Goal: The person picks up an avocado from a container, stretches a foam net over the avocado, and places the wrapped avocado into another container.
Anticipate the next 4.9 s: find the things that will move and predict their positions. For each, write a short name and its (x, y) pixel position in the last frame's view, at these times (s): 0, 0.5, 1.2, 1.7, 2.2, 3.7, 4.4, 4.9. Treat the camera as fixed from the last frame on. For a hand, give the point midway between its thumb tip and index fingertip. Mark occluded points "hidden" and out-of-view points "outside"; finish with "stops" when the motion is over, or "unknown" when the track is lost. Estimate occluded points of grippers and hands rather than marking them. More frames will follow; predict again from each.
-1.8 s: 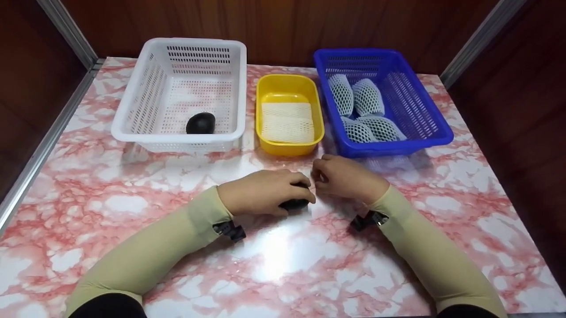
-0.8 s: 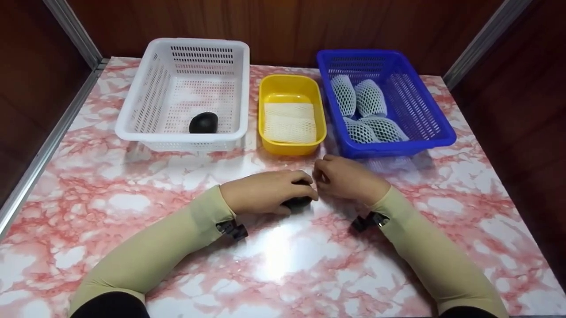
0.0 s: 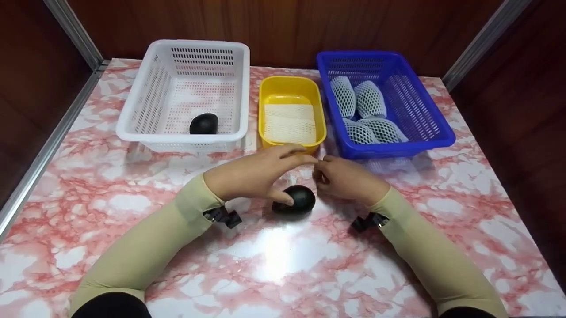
white foam net sleeve: (289, 113) (289, 113) (289, 113) hidden hidden (246, 192) (247, 194) (244, 199)
left hand: (311, 179) (314, 136) (296, 104) unknown

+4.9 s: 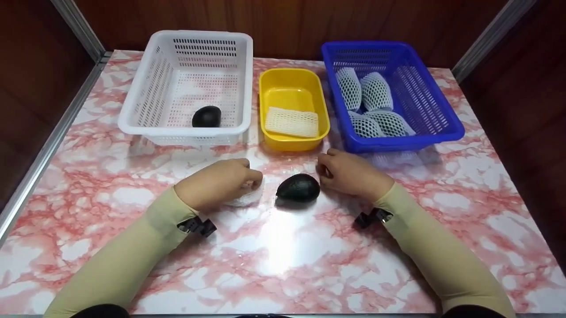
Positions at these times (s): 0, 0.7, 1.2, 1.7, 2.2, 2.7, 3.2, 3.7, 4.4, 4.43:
white foam net sleeve: (245, 194) (248, 190) (249, 191) (251, 190) (281, 182) (281, 184) (291, 184) (291, 184) (300, 183) (300, 183)
left hand: (256, 185) (252, 184) (253, 183) (254, 184) (293, 172) (289, 185) (306, 183) (299, 181) (310, 181) (309, 181)
right hand: (324, 173) (321, 174) (306, 191) (303, 180) (306, 180) (307, 179) (307, 179) (312, 178) stops

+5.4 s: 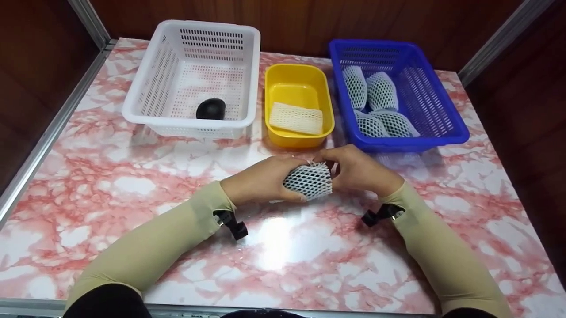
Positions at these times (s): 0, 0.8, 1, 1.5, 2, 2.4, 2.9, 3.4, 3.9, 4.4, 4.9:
dark avocado: (306, 180) (304, 180) (304, 180) (301, 185) (314, 158) (321, 141) (322, 138) (317, 140) (296, 171) (294, 175) (356, 111)
white foam net sleeve: (308, 180) (300, 181) (300, 181) (294, 185) (309, 154) (318, 136) (320, 135) (315, 137) (291, 172) (289, 176) (352, 108)
left hand: (313, 180) (260, 173) stops
right hand: (321, 175) (330, 154) (310, 168) (296, 187) (312, 153) (326, 123) (329, 123) (319, 135) (294, 176) (294, 179) (361, 110)

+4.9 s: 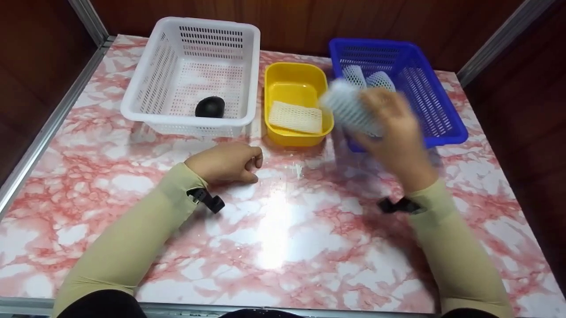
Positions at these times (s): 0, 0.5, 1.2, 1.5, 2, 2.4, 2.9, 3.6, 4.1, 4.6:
dark avocado: (356, 110) (424, 106) (423, 116) stops
white foam net sleeve: (352, 107) (423, 105) (421, 116) (426, 118) stops
left hand: (261, 172) (260, 172) (261, 172) (260, 172) (260, 172) (260, 172) (271, 159) (221, 103) (224, 110) (223, 98)
right hand: (361, 109) (433, 103) (438, 101) (382, 112) (327, 175) (327, 183) (325, 183) (331, 187) stops

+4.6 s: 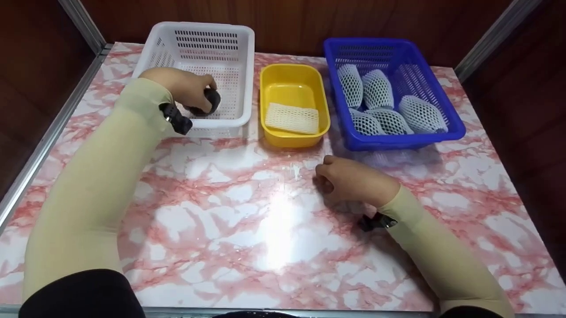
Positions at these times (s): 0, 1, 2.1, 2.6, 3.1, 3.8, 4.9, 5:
dark avocado: (204, 102) (292, 178) (294, 184) stops
left hand: (218, 100) (301, 179) (304, 185) (303, 184) (303, 185) (312, 152) unknown

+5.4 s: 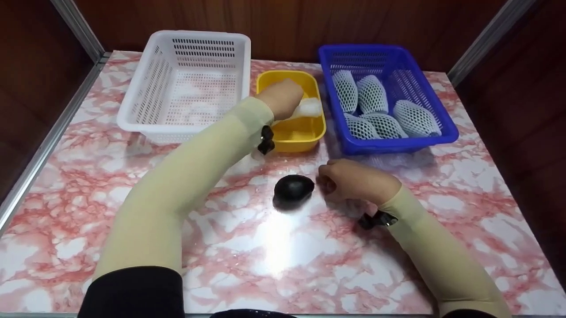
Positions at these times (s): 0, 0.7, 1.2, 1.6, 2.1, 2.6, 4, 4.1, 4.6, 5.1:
white foam net sleeve: (304, 109) (267, 153) (251, 182) (254, 182) (253, 186) (253, 187) (255, 181) stops
left hand: (297, 105) (252, 152) (240, 192) (266, 176) (264, 175) (256, 174) (265, 174) stops
right hand: (330, 189) (331, 189) (330, 189) (330, 189) (329, 190) (329, 189) (328, 190) (328, 190) (306, 184) (296, 181)

